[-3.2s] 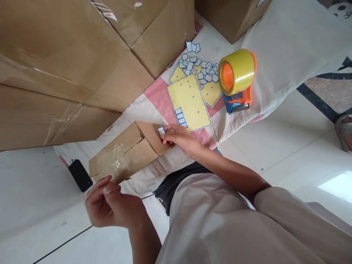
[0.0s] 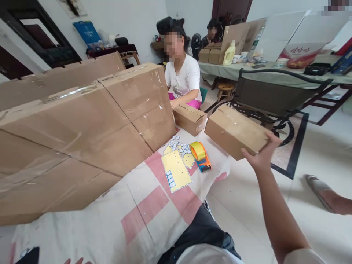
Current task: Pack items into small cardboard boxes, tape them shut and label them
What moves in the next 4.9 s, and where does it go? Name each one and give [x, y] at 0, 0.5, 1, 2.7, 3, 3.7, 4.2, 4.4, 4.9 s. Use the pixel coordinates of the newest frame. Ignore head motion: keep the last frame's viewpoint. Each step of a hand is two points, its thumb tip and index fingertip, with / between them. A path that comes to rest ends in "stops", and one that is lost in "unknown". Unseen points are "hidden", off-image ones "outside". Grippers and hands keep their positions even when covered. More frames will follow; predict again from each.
sealed brown cardboard box: [237, 132] [199, 122] stops
small cardboard box with shiny taped flaps: hidden outside outside hidden [89, 245] [91, 240] [92, 241] stops
white and green drink carton: hidden hidden [39, 203] outside [91, 238] [112, 227] [112, 225] [118, 224] [117, 225]
right hand: [239, 150]/[262, 132] [198, 135]/[215, 122] [165, 190]/[166, 175] unknown

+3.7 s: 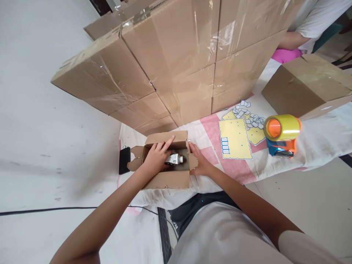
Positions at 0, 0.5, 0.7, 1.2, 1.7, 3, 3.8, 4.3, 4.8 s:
small cardboard box with shiny taped flaps: [165, 160] [165, 161] [165, 161] [165, 161] [166, 160] [168, 158] [171, 161] [171, 158] [172, 157]
left hand: [167, 163]/[171, 155] [168, 162]/[172, 154] [170, 166]/[172, 153] [169, 163]/[172, 153] [165, 161]/[166, 155] [142, 196]/[144, 166] [152, 173]/[143, 160] [153, 165]/[140, 158] [173, 172]/[167, 159]
right hand: [185, 174]/[189, 141] [184, 174]/[188, 141] [185, 174]/[188, 141] [184, 173]/[189, 142] [184, 173]/[189, 142] [194, 153]/[185, 137] [180, 152]/[175, 147] [191, 140]/[183, 146] [277, 129]/[294, 121]

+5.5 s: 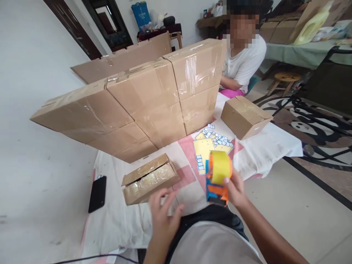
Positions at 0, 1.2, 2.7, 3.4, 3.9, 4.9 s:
orange and blue tape dispenser with yellow roll: [219, 176] hidden [230, 151] stops
yellow label sheet: [203, 155] [203, 155] [203, 155] [203, 155] [203, 155] [198, 162]
small white label sticker: [199, 157] [199, 157] [199, 157] [199, 157] [199, 157] [195, 166]
strip of clear tape: hidden [191, 179] [141, 205] [146, 176] [151, 170] [149, 175]
left hand: [179, 203]/[176, 191] [151, 197]/[150, 198] [130, 208]/[138, 205] [137, 180]/[138, 177] [148, 176]/[144, 169] [202, 179]/[199, 169]

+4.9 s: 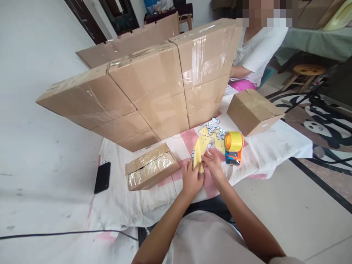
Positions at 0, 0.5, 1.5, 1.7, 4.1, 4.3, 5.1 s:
small cardboard box with shiny taped flaps: [151, 167] [151, 167] [151, 167] [151, 167] [160, 159] [159, 162] [200, 149]
yellow label sheet: [199, 155] [203, 160] [187, 160] stops
small white label sticker: [196, 158] [193, 164] [176, 169] [171, 175] hidden hidden hidden
strip of clear tape: [151, 164] [151, 164] [151, 164] [151, 164] [159, 158] [157, 160] [204, 138]
left hand: [202, 172]/[200, 162] [197, 171]/[188, 159] [173, 171]/[177, 172] [173, 173]/[175, 177] unknown
right hand: [202, 155]/[204, 149] [198, 165]/[197, 159] [204, 148]/[214, 136] [181, 176]/[175, 169] [174, 160]/[173, 163] [175, 165]/[171, 168] [222, 180]/[237, 157]

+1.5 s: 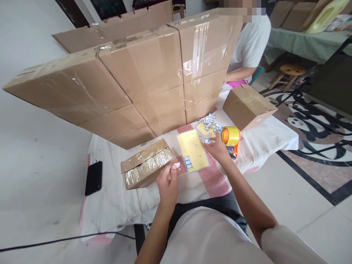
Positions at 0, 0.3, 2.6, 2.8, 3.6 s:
small cardboard box with shiny taped flaps: [149, 164] [149, 164] [158, 157] [158, 159] [205, 144]
small white label sticker: [176, 166] [172, 172] hidden hidden hidden
strip of clear tape: [147, 161] [147, 161] [158, 155] [156, 157] [210, 133]
right hand: [204, 144]/[213, 132] [182, 173]/[177, 166] [172, 157]/[172, 160] [175, 162]/[170, 165] [224, 174]/[240, 151]

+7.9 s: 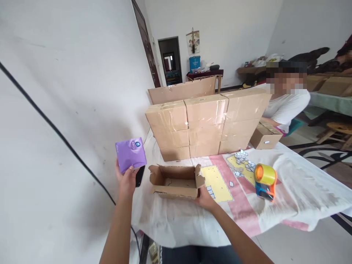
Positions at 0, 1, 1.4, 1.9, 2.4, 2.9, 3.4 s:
small cardboard box with printed flap: [176, 181] [177, 194] [176, 193] [180, 193] [190, 197] stops
purple soft packet: [131, 154] [170, 188] [168, 192] [182, 200] [182, 200] hidden hidden
left hand: [133, 165]/[121, 156] [165, 214]/[176, 206] [166, 218]/[176, 209] [161, 203]/[146, 185] [175, 204]/[166, 184] [173, 196]/[166, 182] [173, 196]/[165, 183]
right hand: [189, 196]/[191, 179] [171, 194]/[160, 169] [170, 192]/[163, 192] [220, 185]/[214, 176] [211, 194]/[206, 177] [217, 181]/[215, 170] [206, 187]/[208, 168]

